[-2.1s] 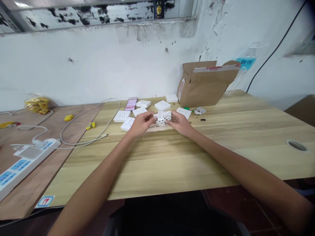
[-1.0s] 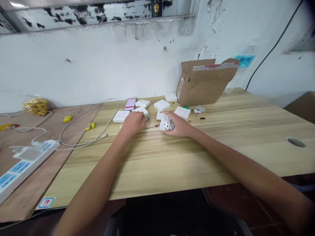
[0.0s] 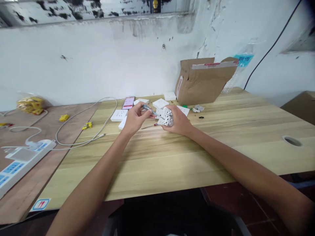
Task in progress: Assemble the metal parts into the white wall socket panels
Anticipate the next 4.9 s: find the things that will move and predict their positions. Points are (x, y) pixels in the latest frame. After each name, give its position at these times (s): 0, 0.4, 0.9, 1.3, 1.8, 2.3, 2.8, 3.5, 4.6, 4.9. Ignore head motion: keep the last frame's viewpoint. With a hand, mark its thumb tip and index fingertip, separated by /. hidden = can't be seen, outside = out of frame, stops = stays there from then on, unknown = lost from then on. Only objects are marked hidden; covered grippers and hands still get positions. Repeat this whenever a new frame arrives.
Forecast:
white wall socket panel with exposed metal contacts: (164, 117) (164, 117) (164, 118) (161, 122) (161, 120) (161, 121) (158, 127) (158, 129) (158, 131) (161, 132)
blue-handled screwdriver: (150, 111) (150, 110) (150, 113) (148, 117) (149, 117) (145, 115) (140, 115) (144, 118) (140, 112) (146, 115)
small white perforated socket back cover: (168, 118) (169, 117) (168, 118) (164, 123) (164, 121) (163, 121) (162, 127) (167, 118) hidden hidden
left hand: (154, 110)/(150, 109) (154, 109)/(149, 109) (152, 113)/(151, 109) (155, 116)/(149, 117) (155, 114)/(150, 117) (150, 113)/(145, 113) (142, 114)/(141, 113) (143, 121)/(144, 121) (141, 113)/(143, 113) (146, 116)/(148, 118)
right hand: (161, 125)/(163, 108) (162, 124)/(164, 106) (162, 125)/(162, 108) (160, 132)/(159, 115) (157, 129)/(159, 115) (156, 129)/(156, 112) (157, 133)/(157, 124) (164, 124)/(162, 118) (159, 139)/(151, 121) (160, 141)/(155, 126)

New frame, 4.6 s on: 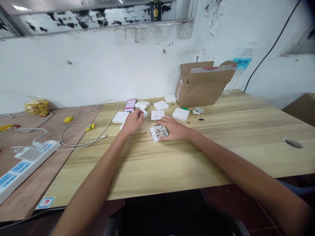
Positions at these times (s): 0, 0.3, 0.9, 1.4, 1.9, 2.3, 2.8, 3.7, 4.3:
white wall socket panel with exposed metal contacts: (158, 132) (161, 134) (162, 128) (162, 120) (162, 119) (162, 122) (162, 117) (168, 112) (173, 108)
blue-handled screwdriver: (141, 114) (147, 117) (148, 122) (151, 120) (150, 121) (150, 123) (148, 120) (147, 117) (151, 124)
left hand: (142, 115)/(143, 115) (146, 118)/(149, 119) (153, 123)/(151, 126) (155, 120)/(154, 121) (153, 121)/(152, 122) (153, 125)/(152, 127) (152, 120)/(151, 121) (150, 118)/(147, 121) (151, 127)/(153, 128)
right hand: (159, 141)/(152, 123) (160, 142)/(155, 128) (160, 139)/(157, 120) (158, 130)/(161, 115) (165, 122)/(160, 115) (168, 122)/(160, 121) (167, 119)/(164, 115) (168, 112)/(170, 109) (175, 109)/(176, 103)

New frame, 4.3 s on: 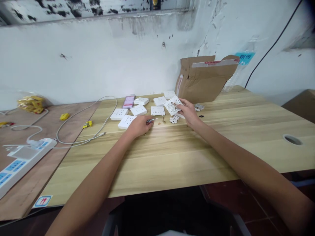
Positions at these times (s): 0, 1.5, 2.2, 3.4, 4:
white wall socket panel with exposed metal contacts: (173, 105) (163, 117) (169, 116) stops
blue-handled screwdriver: (151, 121) (150, 115) (155, 116) (159, 123) (156, 121)
left hand: (151, 124)/(152, 125) (157, 114)/(156, 118) (158, 116)/(158, 116) (166, 121)/(166, 126) (165, 120)/(159, 128)
right hand: (176, 106)/(176, 100) (161, 124)/(165, 116) (166, 124)/(159, 109) (163, 124)/(159, 108) (164, 126)/(156, 113)

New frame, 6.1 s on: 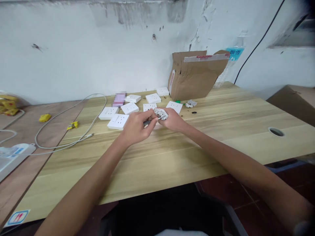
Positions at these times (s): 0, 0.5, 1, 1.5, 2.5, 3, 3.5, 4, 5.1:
white wall socket panel with exposed metal contacts: (160, 114) (159, 122) (158, 127) (158, 127) (164, 113) (166, 109) stops
blue-handled screwdriver: (149, 122) (144, 123) (145, 124) (145, 124) (129, 110) (150, 109) (161, 121) (161, 121) (164, 121)
left hand: (156, 119)/(154, 125) (154, 123)/(151, 129) (156, 125)/(147, 132) (157, 125)/(144, 132) (137, 114)/(130, 118) (149, 114)/(148, 116) (161, 121)/(162, 125) (160, 122)/(162, 124) (162, 123)/(165, 123)
right hand: (159, 121)/(152, 117) (158, 129)/(152, 127) (160, 134)/(157, 134) (160, 135)/(156, 135) (157, 122)/(149, 109) (169, 96)/(159, 96) (172, 97)/(162, 101) (173, 97)/(164, 99) (174, 99)/(167, 98)

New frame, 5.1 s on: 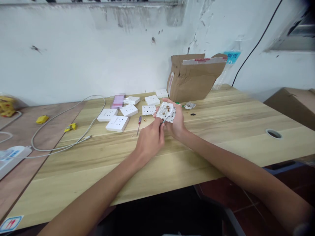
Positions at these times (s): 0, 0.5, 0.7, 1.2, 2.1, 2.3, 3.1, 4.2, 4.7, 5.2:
left hand: (161, 125)/(163, 125) (162, 126)/(164, 127) (161, 124)/(163, 124) (160, 124)/(161, 126) (161, 125)/(163, 126) (162, 126)/(164, 126) (162, 124)/(163, 129) (163, 123)/(165, 127) (167, 119)/(165, 129) (164, 120)/(161, 129)
right hand: (173, 101)/(165, 100) (173, 101)/(165, 100) (172, 100)/(166, 101) (173, 93)/(156, 98) (175, 95)/(162, 97) (176, 97)/(164, 99) (177, 98)/(170, 100) (177, 99)/(167, 101) (174, 97)/(162, 99) (172, 99)/(160, 101)

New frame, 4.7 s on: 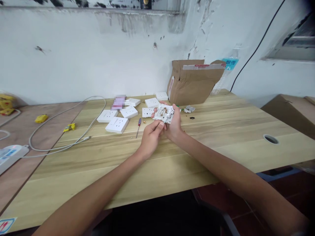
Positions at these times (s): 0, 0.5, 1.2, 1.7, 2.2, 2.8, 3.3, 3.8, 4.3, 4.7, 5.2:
white wall socket panel with exposed metal contacts: (164, 113) (161, 116) (168, 111) (150, 120) (156, 115) (158, 117) (160, 116) (164, 116) (166, 115) (165, 117) (164, 120)
blue-handled screwdriver: (161, 123) (160, 125) (151, 120) (140, 115) (136, 111) (142, 116) (145, 112) (142, 117) (144, 118) (143, 120) (142, 122)
left hand: (166, 122)/(164, 131) (164, 123)/(160, 132) (160, 117)/(157, 123) (148, 113)/(144, 118) (146, 107)/(147, 109) (151, 114)/(149, 114) (149, 109)/(150, 115) (151, 113)/(149, 119) (154, 115)/(151, 122) (153, 115)/(152, 126) (154, 119)/(151, 130)
right hand: (173, 101)/(162, 102) (172, 103)/(160, 104) (178, 95)/(166, 100) (152, 116)/(156, 112) (152, 116)/(152, 111) (153, 123)/(151, 119) (158, 113)/(155, 110) (155, 123)/(151, 119) (156, 124)/(156, 123) (157, 126)/(154, 121) (158, 130)/(155, 126)

